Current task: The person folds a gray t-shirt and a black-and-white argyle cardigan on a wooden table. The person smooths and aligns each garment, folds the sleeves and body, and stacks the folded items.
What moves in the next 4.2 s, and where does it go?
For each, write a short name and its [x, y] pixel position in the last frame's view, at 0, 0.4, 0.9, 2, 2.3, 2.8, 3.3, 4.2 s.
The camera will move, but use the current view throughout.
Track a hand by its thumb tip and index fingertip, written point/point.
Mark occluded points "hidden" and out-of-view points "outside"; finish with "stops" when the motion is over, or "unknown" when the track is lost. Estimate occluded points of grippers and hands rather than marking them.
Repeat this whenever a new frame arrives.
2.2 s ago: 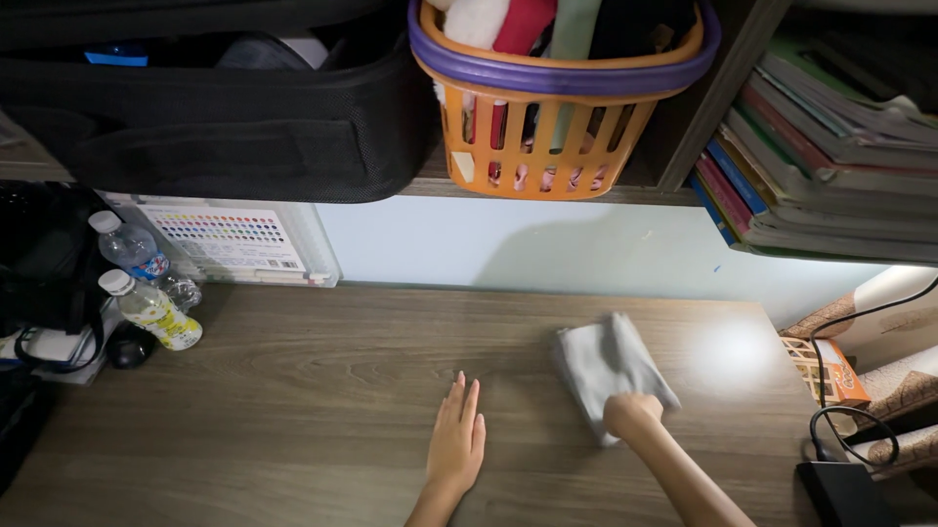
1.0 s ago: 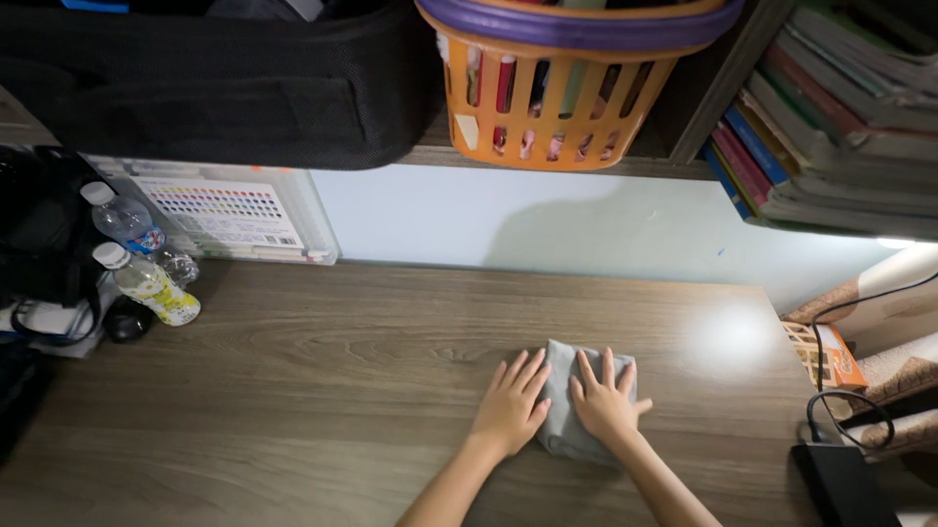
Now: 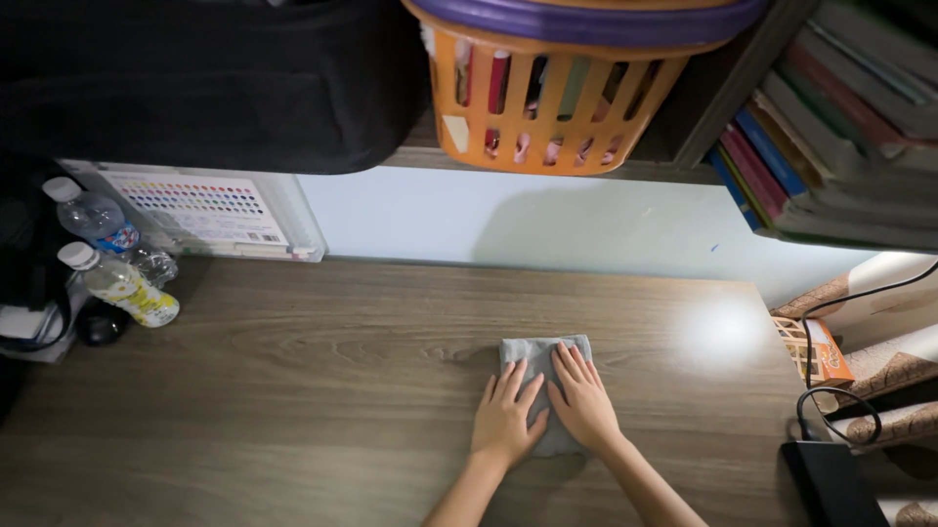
gray t-shirt: [545, 389] [531, 370] [541, 402] [539, 398] [542, 401] [548, 371] [545, 319] [543, 306]
left hand: [546, 412]/[543, 376] [559, 413]/[517, 370] [550, 409]/[545, 378] [547, 440]/[528, 379] [537, 464]/[544, 421] [543, 442]/[549, 409] [553, 384]/[540, 351] [535, 351]/[536, 334]
right hand: [551, 386]/[554, 352] [580, 401]/[584, 375] [561, 392]/[577, 360] [600, 414]/[612, 390] [565, 447]/[554, 420] [562, 451]/[557, 407] [549, 385]/[555, 350] [587, 350]/[574, 334]

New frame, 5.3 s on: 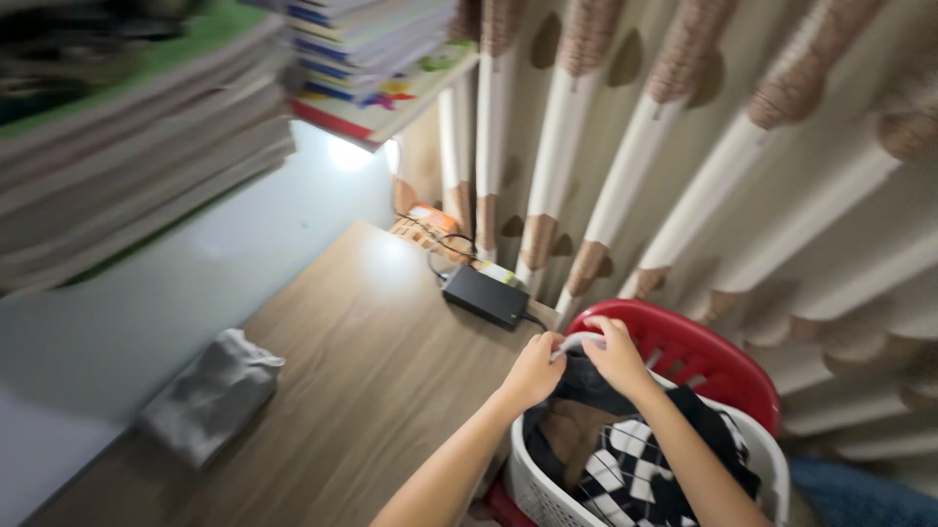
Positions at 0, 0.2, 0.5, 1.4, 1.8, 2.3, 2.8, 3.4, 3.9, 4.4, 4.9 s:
black-and-white argyle cardigan: [652, 468] [652, 468] [665, 473] [429, 359] [297, 362] [262, 376] [190, 501] outside outside outside outside
left hand: [561, 357]/[562, 342] [588, 394]/[589, 385] [610, 402]/[611, 399] [405, 269]/[415, 270] [225, 379]/[243, 377] [228, 408]/[233, 412] [169, 429]/[145, 452] [151, 467]/[126, 456] [147, 514]/[150, 483] [129, 515]/[162, 474] [115, 509]/[128, 487]
right hand: [585, 341]/[586, 322] [609, 428]/[626, 400] [641, 437]/[635, 436] [471, 236]/[459, 241] [283, 242]/[275, 252] [270, 228]/[287, 265] [258, 395]/[253, 410] [210, 416]/[190, 406] [219, 435]/[200, 433] [216, 457]/[230, 435] [239, 425]/[242, 433]

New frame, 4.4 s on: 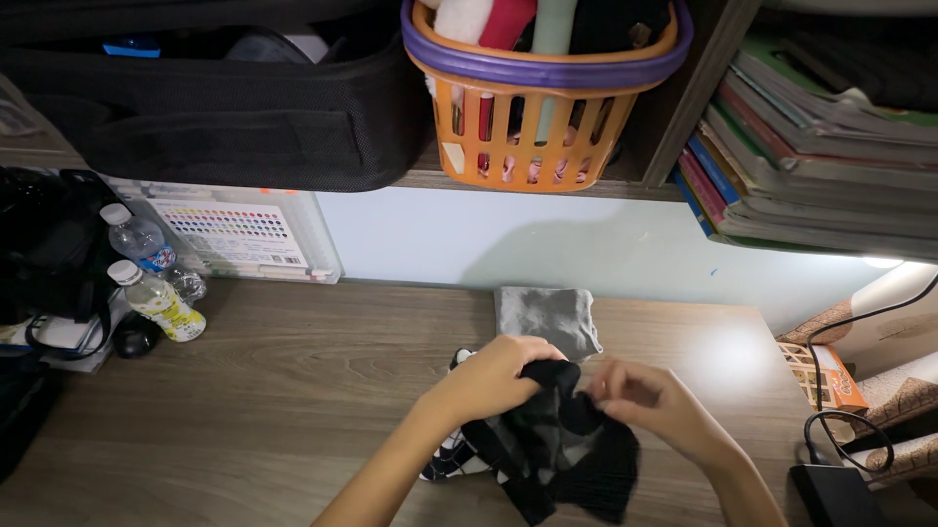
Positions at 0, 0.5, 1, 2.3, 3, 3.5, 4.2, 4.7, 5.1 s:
black-and-white argyle cardigan: [545, 439] [539, 428] [529, 431] [546, 426] [552, 414] [557, 449] [537, 498] [527, 510] [544, 509]
left hand: [538, 381]/[567, 376] [540, 370]/[549, 363] [532, 367]/[519, 371] [453, 411]/[471, 386] [437, 347]/[410, 364] [433, 376]/[415, 379] [425, 374]/[422, 360] [450, 481]/[442, 426] [464, 494]/[442, 439]
right hand: [602, 408]/[619, 403] [601, 389]/[598, 397] [587, 434]/[575, 390] [672, 389]/[670, 381] [709, 358]/[730, 383] [760, 408]/[758, 411] [684, 392]/[684, 385] [607, 490]/[630, 458] [630, 480]/[647, 438]

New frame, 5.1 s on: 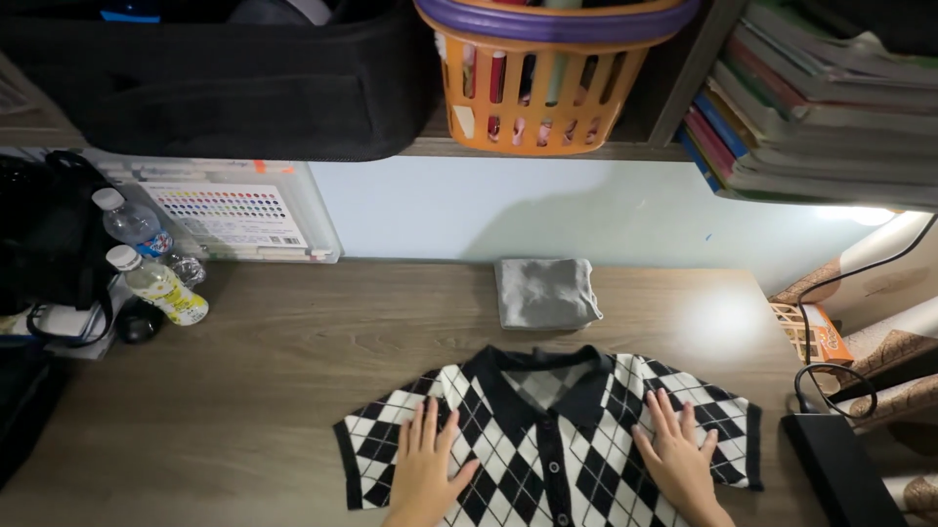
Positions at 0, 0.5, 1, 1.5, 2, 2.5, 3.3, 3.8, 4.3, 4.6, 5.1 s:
black-and-white argyle cardigan: [551, 461] [539, 450] [537, 427] [538, 423] [539, 453] stops
left hand: [475, 452]/[452, 403] [459, 404]/[448, 375] [514, 360]/[514, 347] [491, 343]/[494, 332] [439, 363]/[427, 333] [468, 392]/[457, 356] [465, 384]/[455, 352] [482, 372]/[472, 342] [479, 371]/[471, 343] [436, 372]/[425, 346] [474, 380]/[466, 354]
right hand: [631, 432]/[645, 393] [618, 416]/[643, 395] [561, 359]/[558, 345] [597, 348]/[598, 334] [659, 380]/[667, 351] [615, 408]/[625, 372] [615, 383]/[623, 359] [592, 377]/[601, 346] [601, 371]/[615, 341] [641, 394]/[652, 364] [615, 391]/[635, 363]

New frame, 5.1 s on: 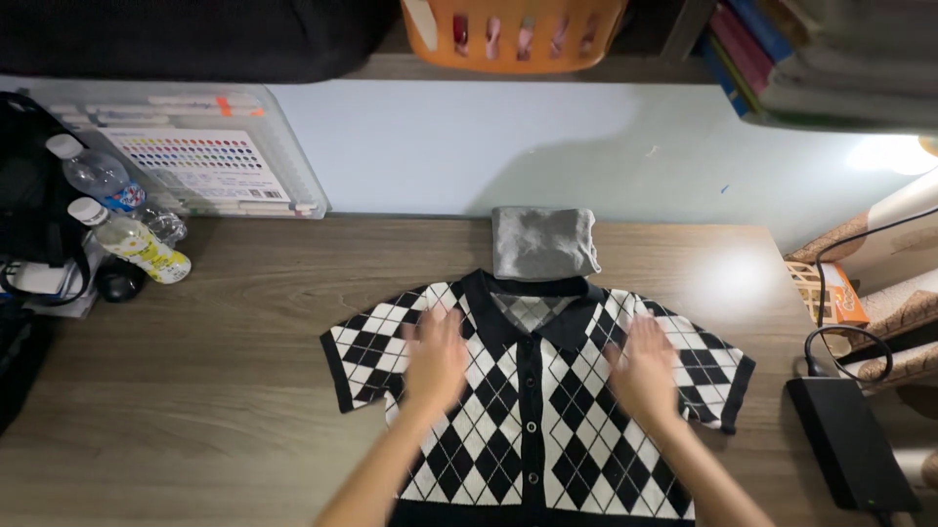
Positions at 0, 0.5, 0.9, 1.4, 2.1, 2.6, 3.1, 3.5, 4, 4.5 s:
left hand: [461, 338]/[454, 311] [455, 347]/[445, 314] [491, 360]/[482, 324] [450, 368]/[447, 335] [379, 393]/[374, 359] [368, 386]/[372, 357] [368, 367]/[367, 363] [357, 352]/[322, 347] [351, 344]/[339, 337] [344, 345]/[348, 352]
right hand: [610, 349]/[633, 321] [618, 354]/[632, 321] [570, 375]/[585, 340] [617, 383]/[632, 350] [638, 426]/[657, 397] [687, 409]/[677, 393] [704, 393]/[706, 377] [706, 382]/[737, 388] [712, 379]/[733, 377] [711, 366]/[706, 359]

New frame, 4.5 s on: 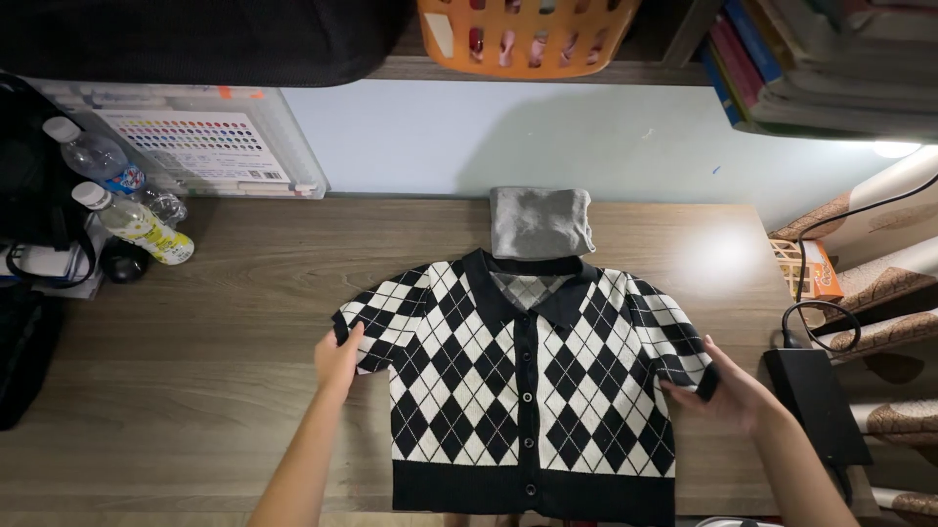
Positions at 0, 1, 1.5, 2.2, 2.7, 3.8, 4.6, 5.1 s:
black-and-white argyle cardigan: [528, 386] [526, 386] [527, 384] [529, 384] [544, 393] [496, 341] [553, 322] [551, 328]
left hand: [360, 326]/[362, 331] [427, 295]/[419, 280] [448, 332]/[441, 301] [475, 288]/[455, 282] [550, 321]/[558, 300] [462, 323]/[469, 303] [469, 352]/[460, 327] [445, 328]/[443, 326]
right hand: [702, 341]/[696, 335] [665, 318]/[666, 280] [596, 337]/[609, 308] [605, 306]/[611, 298] [567, 289]/[568, 297] [537, 274]/[529, 265] [639, 357]/[670, 357] [640, 368]/[649, 373]

